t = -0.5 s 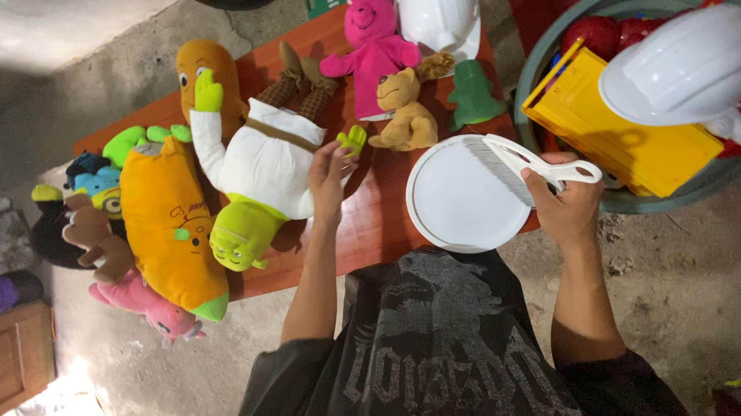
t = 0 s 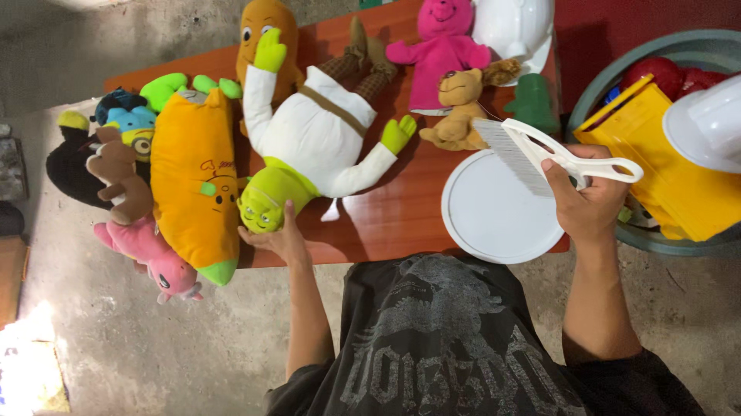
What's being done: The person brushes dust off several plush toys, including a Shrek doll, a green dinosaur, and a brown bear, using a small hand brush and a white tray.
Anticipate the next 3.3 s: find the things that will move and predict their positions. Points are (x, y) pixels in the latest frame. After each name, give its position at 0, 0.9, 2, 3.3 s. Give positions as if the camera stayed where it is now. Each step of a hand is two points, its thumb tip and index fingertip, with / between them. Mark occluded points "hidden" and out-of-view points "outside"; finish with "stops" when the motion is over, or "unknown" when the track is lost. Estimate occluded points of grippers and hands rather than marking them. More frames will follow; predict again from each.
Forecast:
Shrek plush doll: (315, 139) (257, 163) (313, 172) (314, 169)
white hand brush: (550, 158) (414, 187) (289, 170) (345, 174)
left hand: (290, 202)/(237, 227) (192, 199)/(166, 192) (287, 159)/(263, 128) (274, 186)/(260, 169)
right hand: (548, 163)/(561, 158) (409, 191)/(425, 185) (300, 176)/(289, 167) (345, 178)/(341, 170)

